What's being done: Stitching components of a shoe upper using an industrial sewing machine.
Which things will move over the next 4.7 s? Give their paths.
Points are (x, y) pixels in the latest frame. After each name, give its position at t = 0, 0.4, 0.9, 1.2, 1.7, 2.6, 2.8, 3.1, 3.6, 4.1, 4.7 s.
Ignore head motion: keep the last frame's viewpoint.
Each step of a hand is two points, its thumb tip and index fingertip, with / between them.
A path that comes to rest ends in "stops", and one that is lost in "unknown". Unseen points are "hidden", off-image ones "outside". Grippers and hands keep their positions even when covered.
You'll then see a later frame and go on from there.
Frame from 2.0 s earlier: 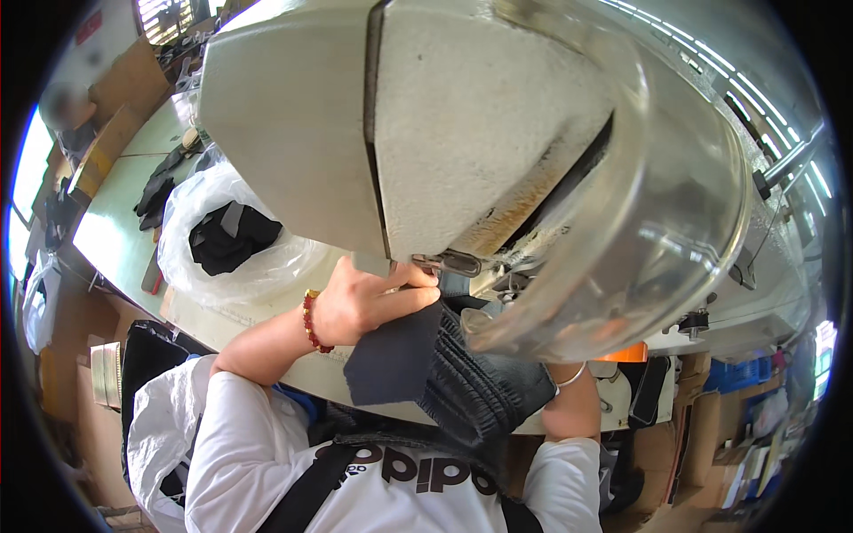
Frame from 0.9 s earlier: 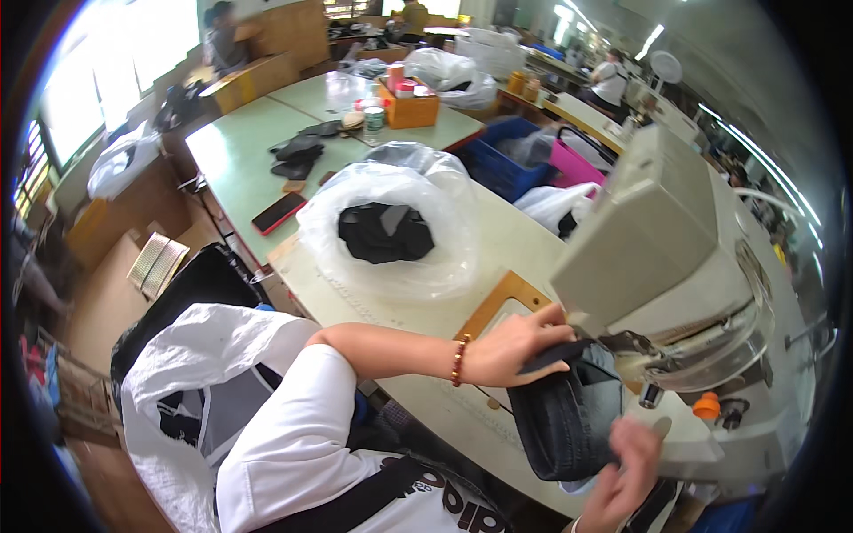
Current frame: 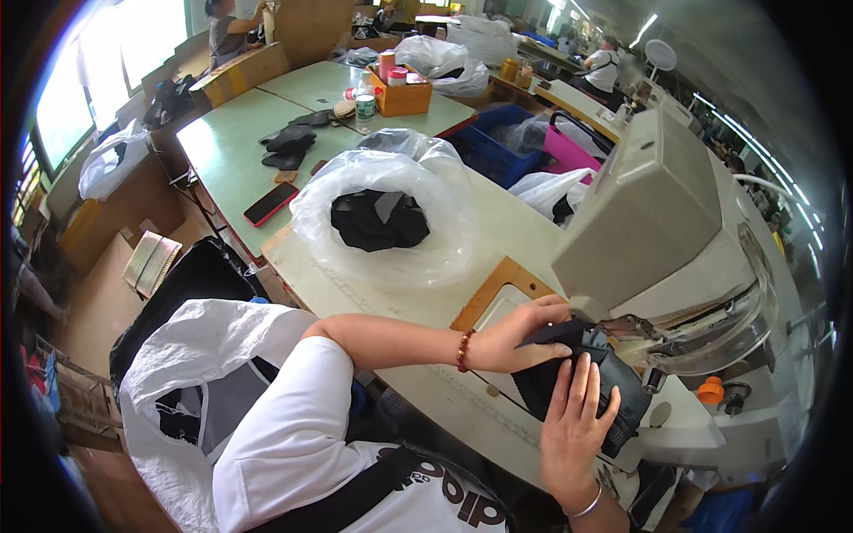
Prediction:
black and grey fabric shoe upper: (586, 386) (553, 384) (541, 383) (537, 382) (537, 379) (539, 376) stops
left hand: (563, 354)/(568, 328) (551, 344)/(558, 336) (538, 354)/(551, 343) (532, 367)/(549, 350) (537, 359)/(557, 346) (536, 362)/(557, 348) (535, 363)/(557, 351) (544, 340)/(560, 335) (533, 373)/(560, 355) (532, 359)/(560, 347) (532, 328)/(545, 332)
right hand: (564, 398)/(570, 361) (556, 402)/(567, 371) (551, 402)/(557, 385) (552, 401)/(560, 379) (558, 401)/(565, 371) (571, 394)/(572, 362) (570, 393)/(573, 364) (569, 394)/(571, 373) (572, 390)/(573, 378) (577, 383)/(574, 368) (569, 402)/(573, 399)

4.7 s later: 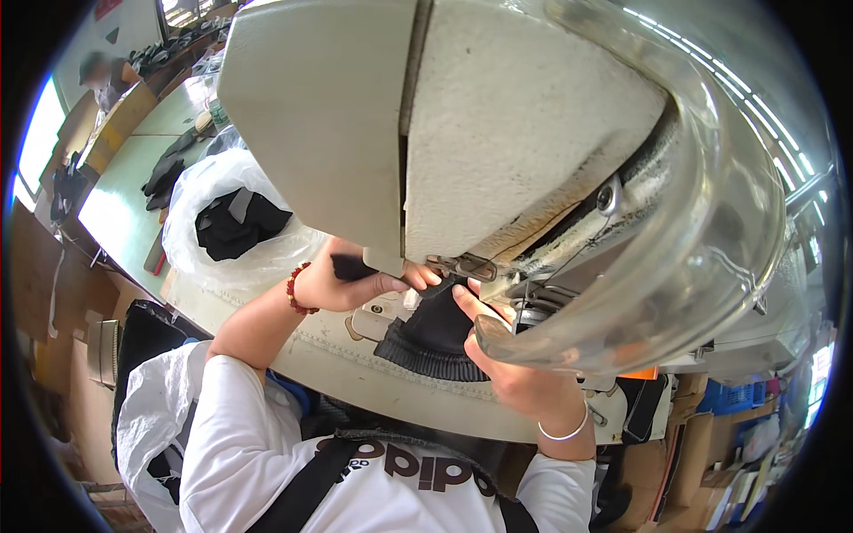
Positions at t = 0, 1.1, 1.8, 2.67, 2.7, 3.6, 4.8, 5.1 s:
black and grey fabric shoe upper: (437, 333) (441, 322) (426, 328) (423, 325) (423, 325) (452, 318) (500, 244) (486, 264)
left hand: (399, 284)/(412, 285) (399, 311)/(417, 292) (409, 322)/(431, 294) (375, 322)/(418, 305) (373, 323)/(417, 306) (416, 303)/(439, 282) (545, 330)/(542, 303) (454, 370)/(462, 343)
right hand: (487, 350)/(489, 346) (508, 332)/(505, 330) (475, 343)/(468, 328) (476, 340)/(463, 322) (475, 340)/(462, 323) (491, 318)/(474, 293) (485, 306)/(473, 282) (520, 296)/(493, 259)

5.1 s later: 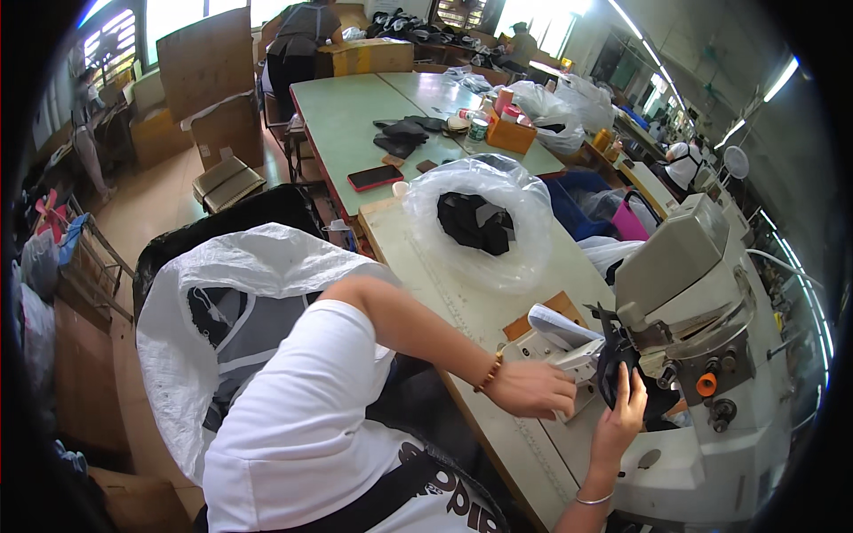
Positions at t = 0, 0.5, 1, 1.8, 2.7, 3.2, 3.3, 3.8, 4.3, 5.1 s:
black and grey fabric shoe upper: (616, 366) (612, 375) (618, 371) (584, 364) (587, 369) (590, 367) (591, 366) (584, 369) (583, 373) (588, 366)
left hand: (542, 424)/(566, 407) (577, 364)/(601, 349) (584, 367)/(590, 358) (566, 346)/(591, 345) (565, 358)/(582, 359) (568, 360)/(581, 361) (570, 361)/(582, 361) (571, 358)/(582, 359) (566, 360)/(586, 357) (567, 351)/(586, 350)
right hand: (617, 400)/(625, 364) (620, 416)/(636, 374) (602, 408)/(603, 382) (588, 400)/(590, 377) (587, 398)/(591, 382) (588, 397)/(591, 381) (588, 397)/(590, 381) (587, 395)/(594, 375) (593, 402)/(599, 378) (588, 396)/(589, 384)

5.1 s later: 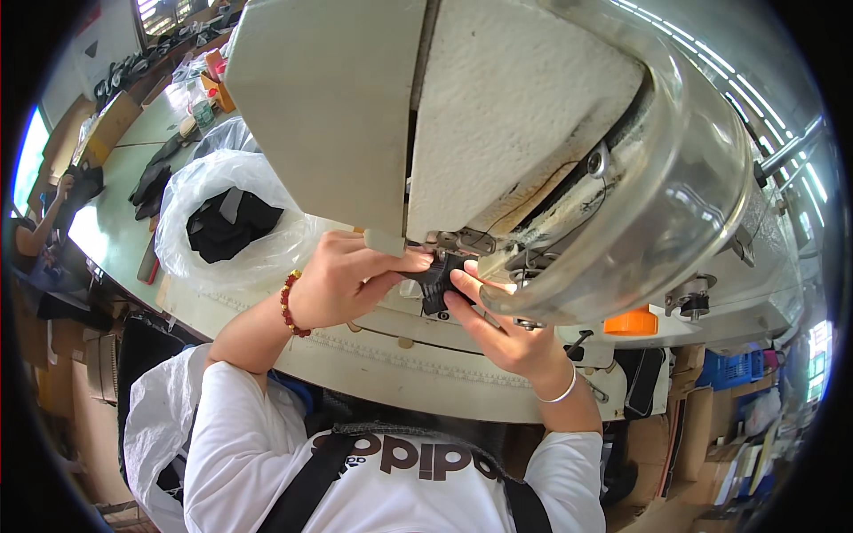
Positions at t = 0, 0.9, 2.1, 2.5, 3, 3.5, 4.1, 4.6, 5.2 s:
left hand: (399, 284)/(417, 271) (403, 295)/(414, 280) (402, 289)/(424, 280) (407, 287)/(421, 279) (412, 294)/(426, 284) (411, 290)/(430, 278) (412, 279)/(425, 270) (403, 282)/(427, 273) (417, 285)/(432, 273)
right hand: (470, 308)/(456, 302) (467, 305)/(450, 296) (466, 299)/(460, 278) (462, 300)/(453, 283) (457, 297)/(450, 276) (482, 298)/(463, 274) (499, 290)/(478, 276) (495, 280)/(479, 272) (466, 303)/(465, 280)

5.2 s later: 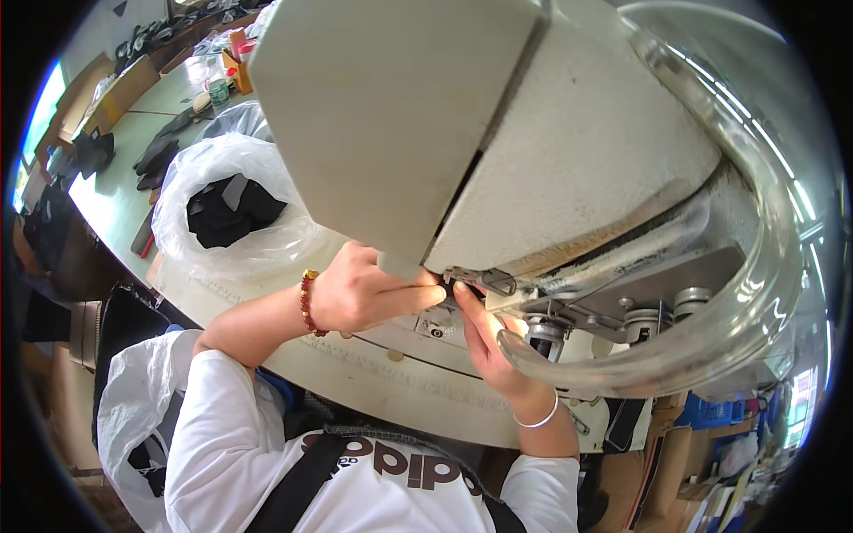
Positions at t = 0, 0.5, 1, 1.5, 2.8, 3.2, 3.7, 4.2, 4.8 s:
left hand: (417, 302)/(435, 292) (409, 291)/(428, 286) (404, 288)/(422, 287) (409, 291)/(429, 286) (412, 293)/(433, 285) (421, 289)/(439, 280) (418, 292)/(435, 284) (414, 278)/(428, 272) (403, 286)/(426, 277)
right hand: (463, 325)/(465, 302) (464, 317)/(471, 299) (467, 322)/(477, 301) (545, 396)/(556, 382) (792, 352)/(790, 342) (562, 394)/(558, 386) (483, 318)/(492, 298) (488, 310)/(500, 301) (492, 304)/(488, 280)

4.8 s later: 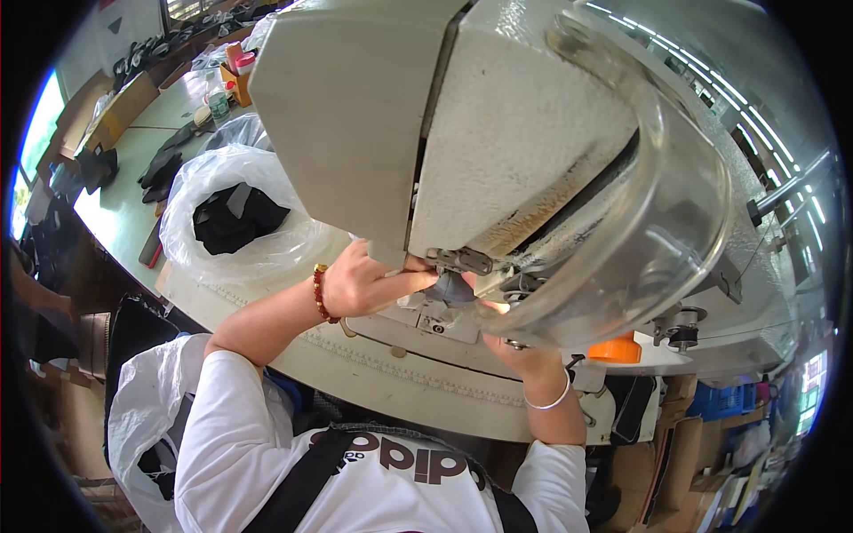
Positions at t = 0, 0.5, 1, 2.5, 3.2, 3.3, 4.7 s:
black and grey fabric shoe upper: (450, 286) (458, 271) (503, 288) (607, 494) outside outside hidden
left hand: (403, 287)/(424, 278) (432, 281)/(440, 269) (427, 276)/(431, 267) (444, 429)/(467, 413) (429, 411)/(462, 407) (428, 411)/(461, 407) (190, 395)/(182, 389)
right hand: (493, 303)/(488, 279) (513, 286)/(492, 254) (539, 305)/(537, 265) (679, 489)/(690, 474) outside outside (482, 491)/(473, 480)

